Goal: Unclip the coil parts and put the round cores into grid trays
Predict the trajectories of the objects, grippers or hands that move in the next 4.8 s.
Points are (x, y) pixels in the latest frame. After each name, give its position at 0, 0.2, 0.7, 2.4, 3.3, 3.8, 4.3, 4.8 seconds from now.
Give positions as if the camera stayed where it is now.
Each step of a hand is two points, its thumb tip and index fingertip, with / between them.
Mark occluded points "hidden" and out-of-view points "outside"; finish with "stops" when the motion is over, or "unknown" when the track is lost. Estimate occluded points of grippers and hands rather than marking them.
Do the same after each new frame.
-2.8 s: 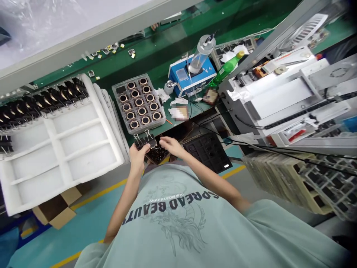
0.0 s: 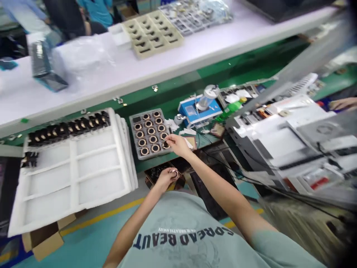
round copper-rimmed core: (167, 139) (140, 123) (133, 127) hidden (132, 123) (132, 123) hidden hidden
round copper-rimmed core: (174, 173) (163, 176) (152, 182) hidden hidden hidden hidden (160, 180)
clear plastic grid tray: hidden hidden hidden outside (226, 167) (167, 144) (152, 137) (152, 136)
left hand: (180, 172)/(178, 170) (168, 174)/(165, 172) (151, 181)/(152, 179) (212, 173)/(204, 170) (162, 176)/(164, 182) (140, 168)/(146, 176) (152, 176)/(154, 177) (159, 183)/(157, 177)
right hand: (167, 140)/(165, 139) (142, 124)/(140, 123) (136, 128)/(134, 127) (329, 201)/(338, 196) unknown

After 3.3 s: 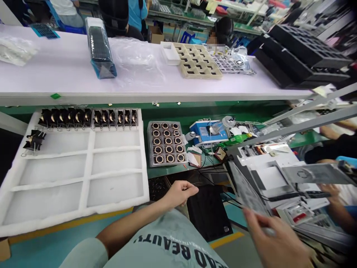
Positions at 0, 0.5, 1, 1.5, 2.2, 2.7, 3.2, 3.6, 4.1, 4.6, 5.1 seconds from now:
round copper-rimmed core: hidden hidden hidden (173, 192) (181, 180) (189, 156) (181, 163) (180, 161) (184, 158) (188, 156) (192, 154)
clear plastic grid tray: (245, 190) (193, 156) (168, 145) (168, 143) (168, 141) stops
round copper-rimmed core: (35, 140) (35, 140) (35, 140) (35, 140) (35, 140) (35, 140) (34, 147) (34, 138) (119, 176) (177, 159) (189, 170)
round copper-rimmed core: (134, 117) (134, 117) (134, 117) (134, 117) (134, 117) (134, 117) (134, 117) (134, 117) (135, 122) (187, 160) (195, 173)
left hand: (201, 188)/(195, 194) (173, 175)/(173, 184) (169, 185)/(170, 187) (177, 194)/(175, 187) (184, 179)/(180, 176) (181, 189)/(175, 184) (51, 153)/(39, 148) (46, 143)/(37, 141) (125, 171)/(121, 168) (191, 165)/(181, 159) (201, 175)/(192, 170)

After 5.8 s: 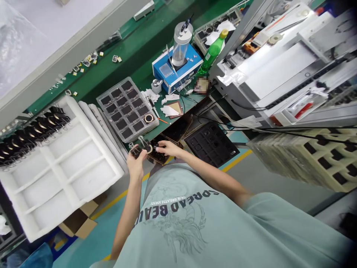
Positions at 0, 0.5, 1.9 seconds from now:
round copper-rimmed core: (136, 152) (151, 155) (161, 150)
round copper-rimmed core: (147, 147) (163, 156) hidden
left hand: (147, 150)/(139, 145) (162, 157)/(154, 146) (158, 152)/(154, 149)
right hand: (154, 150)/(154, 144) (159, 145)/(158, 147) (163, 154)/(160, 138)

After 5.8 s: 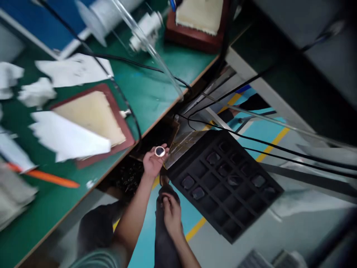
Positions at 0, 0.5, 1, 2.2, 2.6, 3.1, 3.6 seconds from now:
right hand: (165, 198)/(160, 196) outside unknown

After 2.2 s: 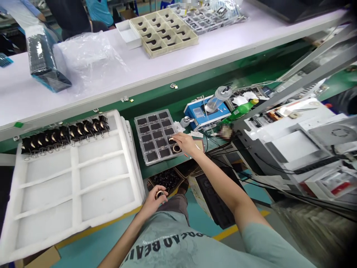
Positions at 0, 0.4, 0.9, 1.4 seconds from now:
round copper-rimmed core: (161, 195) (161, 198) (164, 205) (161, 184)
round copper-rimmed core: (172, 140) (173, 143) (172, 148) (167, 154)
left hand: (168, 196)/(166, 191) (167, 201)/(165, 194) (167, 214)/(164, 186) (169, 191)/(153, 159)
right hand: (174, 139)/(171, 138) (175, 144)/(172, 144) (171, 150)/(171, 149) (165, 188)/(165, 186)

